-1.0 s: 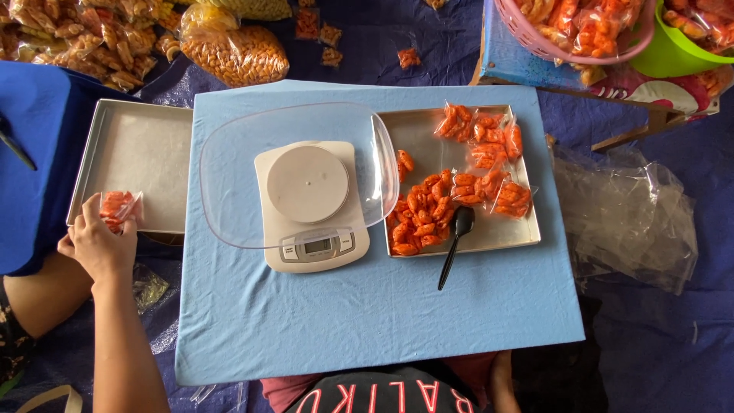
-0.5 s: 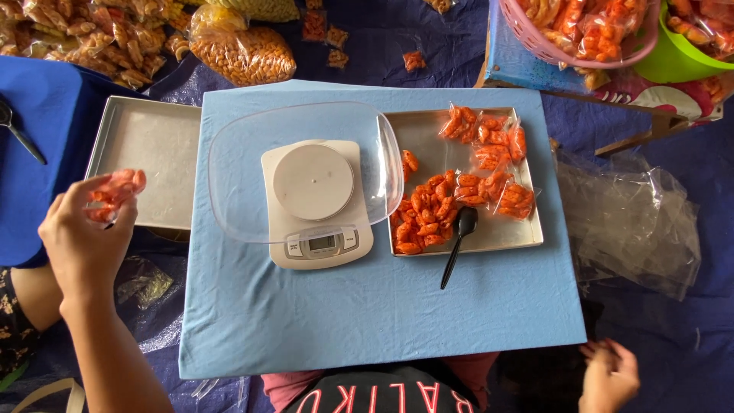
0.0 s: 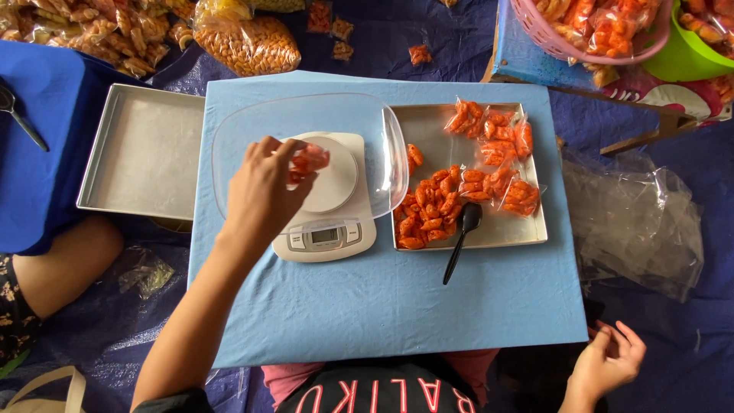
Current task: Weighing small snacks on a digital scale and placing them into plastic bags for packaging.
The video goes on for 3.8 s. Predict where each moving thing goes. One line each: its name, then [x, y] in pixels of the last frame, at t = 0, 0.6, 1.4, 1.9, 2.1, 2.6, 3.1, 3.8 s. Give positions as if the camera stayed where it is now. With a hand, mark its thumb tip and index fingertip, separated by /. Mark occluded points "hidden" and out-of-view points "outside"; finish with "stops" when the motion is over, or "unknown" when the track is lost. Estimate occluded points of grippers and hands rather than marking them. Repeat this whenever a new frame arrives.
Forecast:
small clear bag of orange snacks: [305, 163] [316, 164] [316, 164] [316, 164] [318, 163] [387, 263] [432, 265] [463, 217]
left hand: [310, 177]/[302, 150] [278, 200]/[250, 154] [228, 219]/[222, 207] [328, 198]/[310, 150] [317, 184]/[308, 148] [355, 280]/[391, 257] [419, 303]/[413, 234] [419, 285]/[404, 234]
right hand: [606, 331]/[619, 325] [623, 326]/[633, 316] [553, 291]/[567, 274] [552, 290]/[566, 273] [552, 291]/[566, 272] [455, 287]/[472, 240] [431, 285]/[449, 264] [466, 224]/[476, 205]

